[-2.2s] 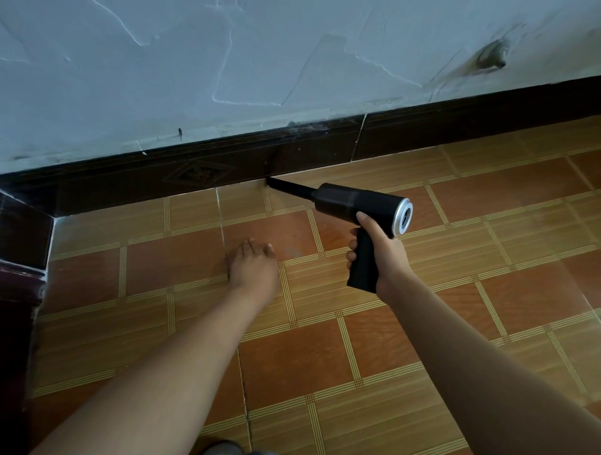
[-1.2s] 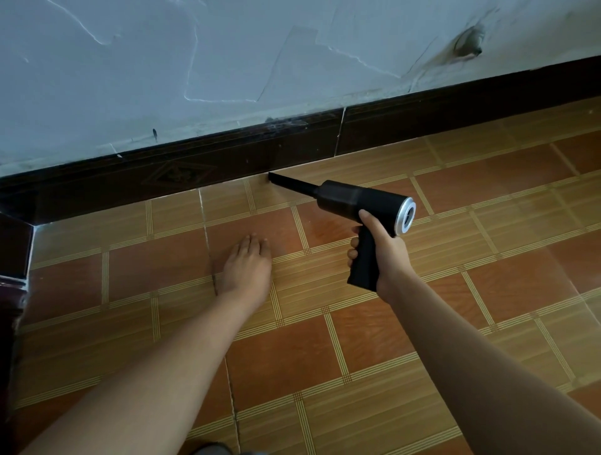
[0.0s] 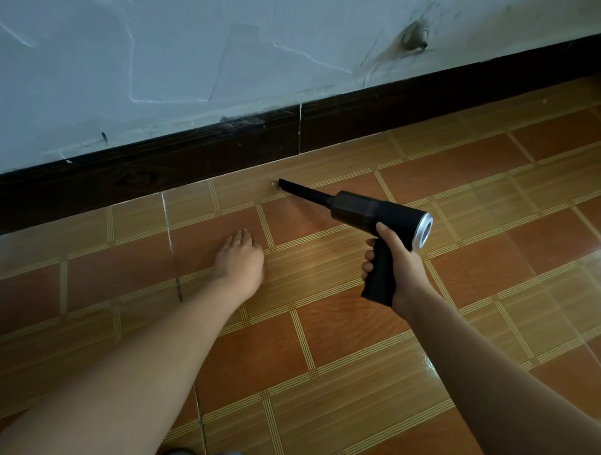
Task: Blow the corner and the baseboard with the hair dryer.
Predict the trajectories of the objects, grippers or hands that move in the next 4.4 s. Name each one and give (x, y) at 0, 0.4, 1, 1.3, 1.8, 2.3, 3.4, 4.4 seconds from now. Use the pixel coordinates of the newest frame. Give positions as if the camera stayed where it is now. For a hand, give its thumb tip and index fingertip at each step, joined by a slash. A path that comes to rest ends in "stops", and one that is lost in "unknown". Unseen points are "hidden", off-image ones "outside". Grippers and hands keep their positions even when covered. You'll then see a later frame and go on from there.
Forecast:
black handheld blower with narrow nozzle: (377, 217) (370, 215) (359, 209) (360, 196) (363, 194) (358, 192) (343, 184) (372, 148)
left hand: (260, 257)/(253, 229) (270, 251)/(277, 216) (267, 247)/(276, 215) (266, 245)/(275, 215) (266, 244)/(276, 215) (265, 243)/(276, 215) (266, 242)/(275, 215) (308, 238)/(301, 205)
right hand: (373, 226)/(366, 242) (365, 224)/(358, 240) (355, 220)/(351, 235) (354, 205)/(350, 221) (357, 203)/(352, 218) (352, 202)/(348, 218) (339, 196)/(337, 211) (367, 160)/(369, 175)

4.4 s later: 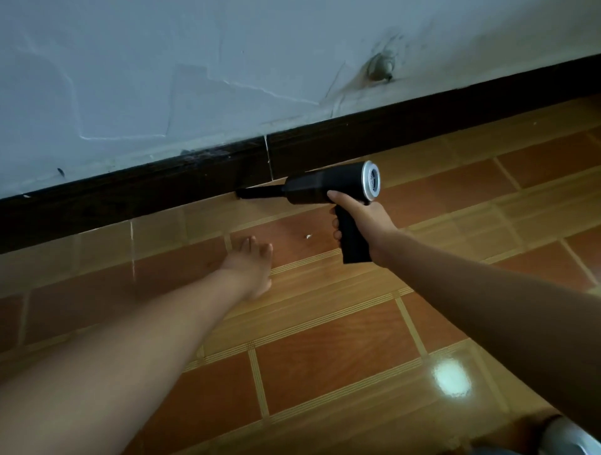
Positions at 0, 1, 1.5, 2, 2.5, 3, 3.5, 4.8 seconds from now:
black handheld blower with narrow nozzle: (331, 185) (385, 167) (378, 173) (357, 172) (387, 170) (377, 173) (393, 172) (410, 169)
left hand: (272, 272)/(268, 236) (326, 269)/(309, 236) (320, 266)/(307, 239) (320, 267)/(306, 239) (317, 268)/(305, 241) (316, 269)/(304, 240) (317, 268)/(304, 240) (350, 269)/(340, 235)
right hand: (325, 198)/(329, 212) (381, 178)/(379, 192) (376, 185)/(375, 199) (356, 182)/(358, 195) (386, 181)/(389, 195) (373, 183)/(376, 197) (390, 184)/(392, 197) (407, 181)/(409, 195)

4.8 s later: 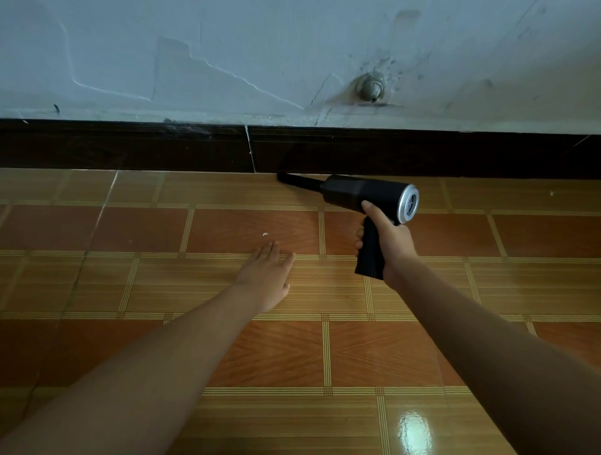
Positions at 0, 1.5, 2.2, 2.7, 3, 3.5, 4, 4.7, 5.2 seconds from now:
black handheld blower with narrow nozzle: (367, 195) (389, 201) (403, 203) (427, 203) (418, 206) (396, 200) (424, 207) (371, 196) (328, 189)
left hand: (290, 277)/(294, 242) (294, 276)/(293, 243) (313, 280)/(320, 244) (320, 282)/(327, 248) (321, 283)/(326, 247) (321, 282)/(327, 247) (320, 282)/(326, 248) (277, 279)/(263, 241) (274, 278)/(262, 241)
right hand: (360, 205)/(361, 220) (381, 210)/(382, 225) (394, 211)/(393, 226) (418, 212)/(418, 227) (408, 213)/(408, 231) (388, 209)/(388, 225) (416, 215)/(413, 231) (364, 206)/(364, 220) (321, 197)/(324, 212)

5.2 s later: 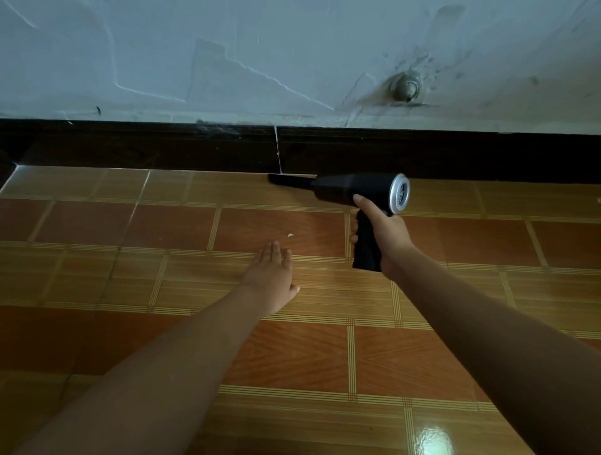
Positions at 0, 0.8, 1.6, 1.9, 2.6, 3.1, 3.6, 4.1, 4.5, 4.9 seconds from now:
black handheld blower with narrow nozzle: (359, 190) (442, 201) (460, 204) (494, 210) (549, 216) (570, 210) (579, 209) (575, 197) (560, 203) (530, 223)
left hand: (299, 279)/(287, 241) (346, 284)/(345, 245) (356, 284)/(352, 248) (357, 281)/(354, 245) (400, 290)/(403, 250) (432, 285)/(416, 247) (438, 289)/(438, 252) (435, 286)/(438, 252) (432, 282)/(437, 252) (430, 283)/(435, 255)
right hand: (351, 198)/(353, 214) (432, 211)/(431, 226) (449, 218)/(449, 229) (483, 224)/(485, 239) (537, 232)/(539, 246) (561, 224)/(558, 240) (570, 223)/(564, 237) (560, 218)/(563, 231) (544, 225)/(553, 238) (533, 250)/(545, 237)

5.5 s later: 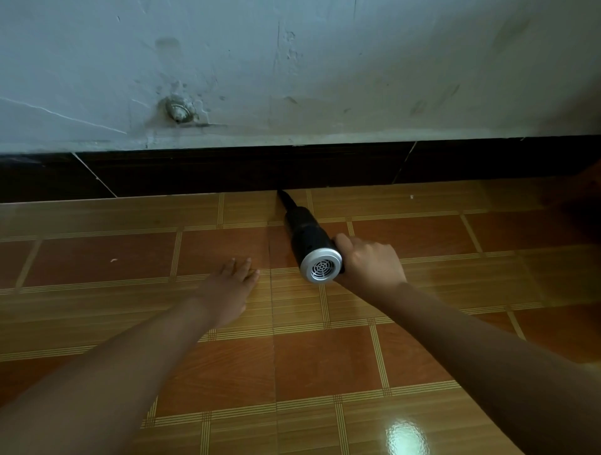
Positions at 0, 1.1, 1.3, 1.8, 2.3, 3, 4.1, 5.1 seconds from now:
black handheld blower with narrow nozzle: (313, 244) (317, 249) (309, 249) (305, 252) (326, 254) (304, 254) (358, 248) (294, 251)
left hand: (248, 294)/(259, 263) (259, 292)/(258, 260) (258, 294)/(257, 261) (258, 295)/(258, 261) (261, 293)/(257, 261) (259, 295)/(258, 261) stops
right hand: (329, 273)/(342, 256) (342, 271)/(350, 257) (334, 270)/(341, 257) (331, 268)/(336, 257) (351, 273)/(356, 259) (332, 270)/(336, 257) (382, 276)/(391, 263) (321, 272)/(327, 258)

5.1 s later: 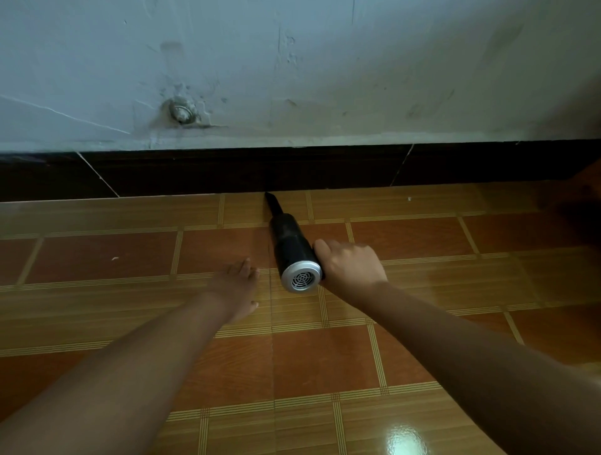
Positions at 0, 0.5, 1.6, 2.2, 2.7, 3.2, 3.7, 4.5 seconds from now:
black handheld blower with narrow nozzle: (294, 250) (276, 250) (382, 250) (396, 247) (399, 246) (419, 247) (438, 258) (442, 265)
left hand: (260, 297)/(257, 261) (260, 295)/(256, 261) (297, 290)/(291, 259) (340, 291)/(329, 256) stops
right hand: (320, 271)/(326, 257) (303, 269)/(308, 254) (403, 284)/(415, 269) (415, 272)/(425, 260) (416, 264)/(426, 255) (436, 269)/(447, 258) (453, 273)/(464, 266) (458, 279)/(465, 270)

